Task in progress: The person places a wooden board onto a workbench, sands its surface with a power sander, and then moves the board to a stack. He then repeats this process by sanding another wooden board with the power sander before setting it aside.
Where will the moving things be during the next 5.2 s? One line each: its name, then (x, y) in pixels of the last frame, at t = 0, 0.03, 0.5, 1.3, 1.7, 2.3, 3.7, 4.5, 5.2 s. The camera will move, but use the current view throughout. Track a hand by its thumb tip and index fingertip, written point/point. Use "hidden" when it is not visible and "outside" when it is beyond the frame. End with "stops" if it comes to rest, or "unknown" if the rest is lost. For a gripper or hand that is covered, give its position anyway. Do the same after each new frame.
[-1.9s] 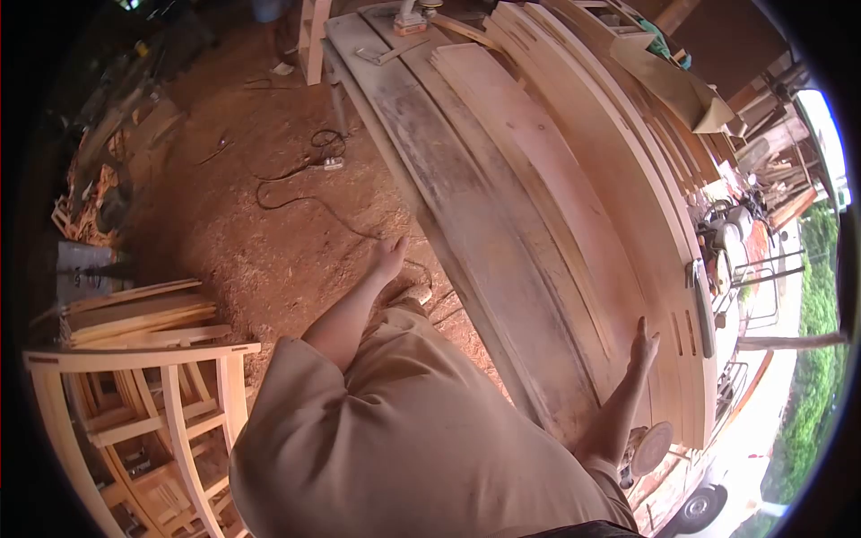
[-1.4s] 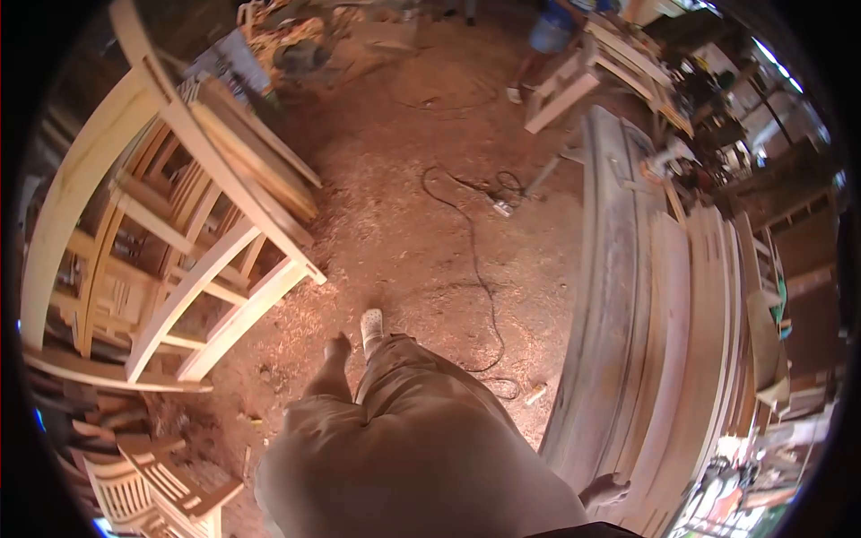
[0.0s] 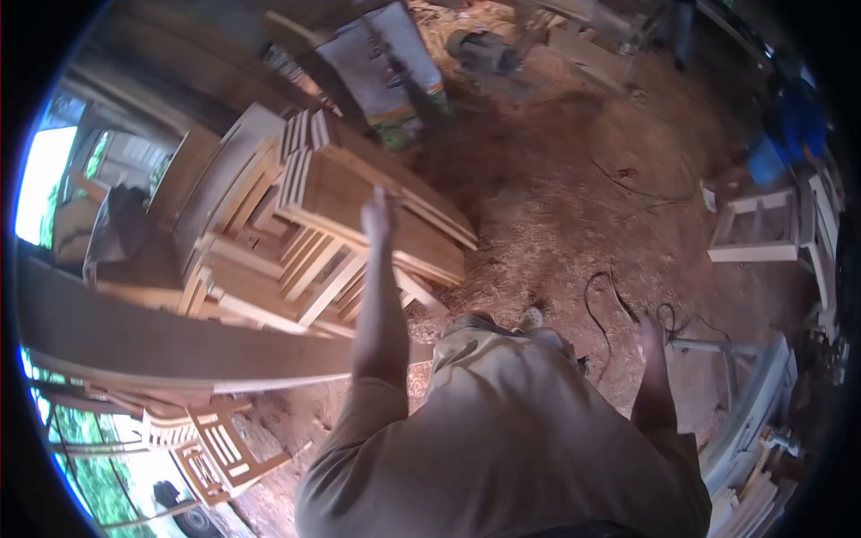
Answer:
orange-brown wooden board: (397, 182) (397, 182) (402, 191) (444, 171) (453, 180) (550, 244) (607, 372) (616, 362) (624, 377)
left hand: (378, 185)/(390, 205) (364, 165)/(372, 187) (350, 113)/(335, 117) (442, 90)/(443, 92) (470, 115)/(469, 108) (637, 272)/(623, 242) (676, 359)/(674, 353) (681, 345)/(680, 344) (702, 373)/(699, 365)
right hand: (641, 311)/(637, 320) (646, 297)/(641, 304) (602, 413)/(598, 413) (578, 404)/(576, 409) (537, 433)/(532, 435) (577, 440)/(572, 438) (671, 365)/(686, 356) (666, 365)/(676, 350) (657, 380)/(662, 388)

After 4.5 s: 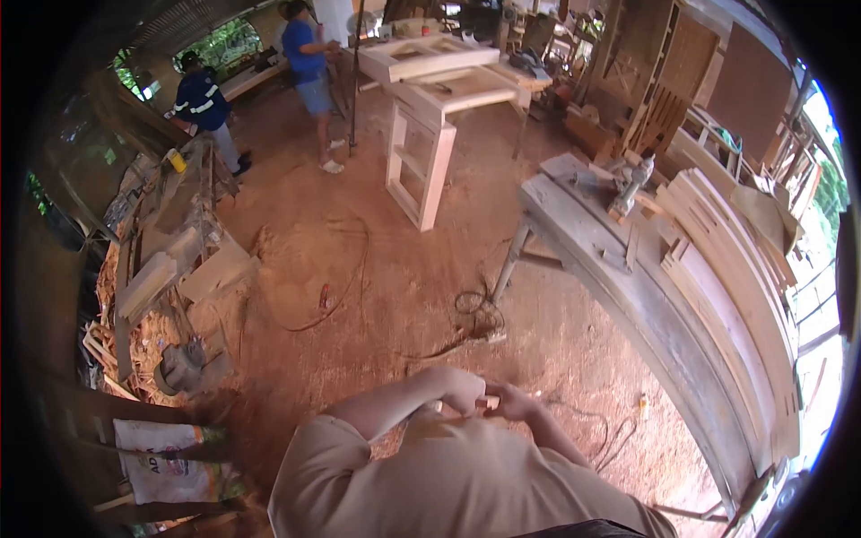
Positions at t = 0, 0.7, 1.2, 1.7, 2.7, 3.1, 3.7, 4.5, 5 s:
orange-brown wooden board: (487, 401) (510, 385) (544, 413) (573, 402) (659, 409) (675, 399) (684, 398) (685, 405) (680, 393)
left hand: (465, 412)/(466, 403) (505, 389)/(498, 379) (579, 401)/(575, 399) (672, 407)/(659, 394) (626, 297)/(611, 301) (656, 282)/(640, 282) (699, 370)/(687, 358) (729, 421)/(720, 411) (766, 450)/(759, 448)
right hand: (486, 413)/(476, 391) (508, 393)/(521, 379) (551, 463)/(542, 463) (591, 479)/(566, 474) (710, 438)/(701, 438) (717, 421)/(709, 434) (704, 433)/(717, 429) (725, 522)/(725, 524) (718, 534)/(717, 537)

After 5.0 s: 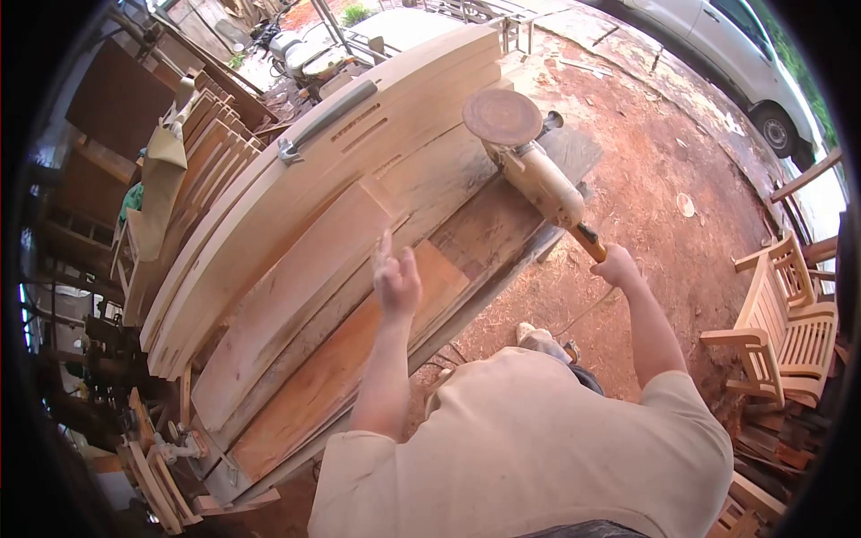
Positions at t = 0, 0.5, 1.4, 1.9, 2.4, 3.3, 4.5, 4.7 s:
yellow power disc sander: (541, 178) (534, 199) (535, 259) (518, 303) (365, 399) (399, 362) (331, 407) (296, 432)
left hand: (407, 247)/(405, 257) (538, 184)/(507, 191) (522, 307)/(505, 308) (469, 356)/(463, 350) (333, 427)/(333, 424) (351, 373)/(346, 378) (286, 449)/(282, 451) (262, 469)/(263, 471)
right hand: (593, 267)/(601, 255) (607, 242)/(608, 234) (612, 286)/(603, 274) (611, 338)/(606, 324) (433, 419)/(440, 402) (470, 399)/(477, 401) (387, 429)/(398, 430) (330, 449)/(345, 451)

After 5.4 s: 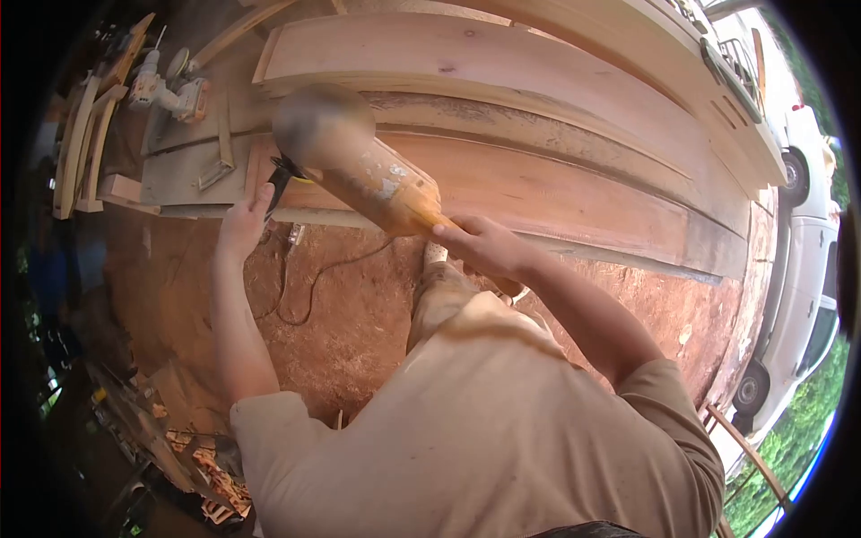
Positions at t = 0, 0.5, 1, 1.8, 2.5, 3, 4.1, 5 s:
yellow power disc sander: (366, 175) (545, 237) (653, 289) (605, 288) (646, 326) (659, 327) (382, 241) (395, 237)
left hand: (275, 183)/(267, 209) (478, 203)/(467, 198) (642, 239)/(635, 234) (575, 245)/(568, 238) (639, 286)/(634, 278) (645, 282)/(643, 275) (314, 241)/(310, 236) (323, 237)/(316, 233)
right hand: (436, 225)/(436, 234) (587, 320)/(573, 319) (642, 368)/(627, 359) (616, 373)/(601, 364) (628, 400)/(614, 389) (638, 391)/(620, 386) (469, 299)/(467, 302) (479, 301)/(476, 303)

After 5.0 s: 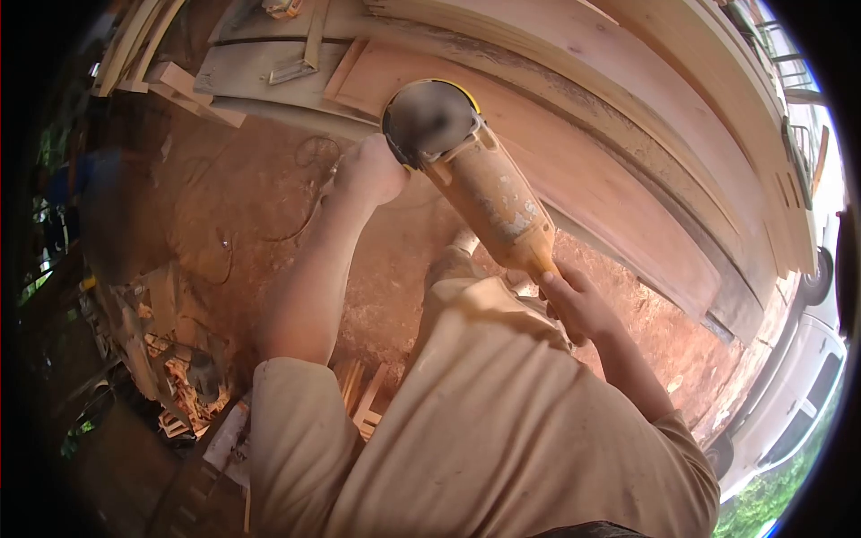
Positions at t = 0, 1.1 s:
yellow power disc sander: (478, 182) (634, 333)
left hand: (399, 159)/(391, 154) (623, 294)/(614, 286)
right hand: (544, 270)/(535, 273) (619, 407)/(607, 396)

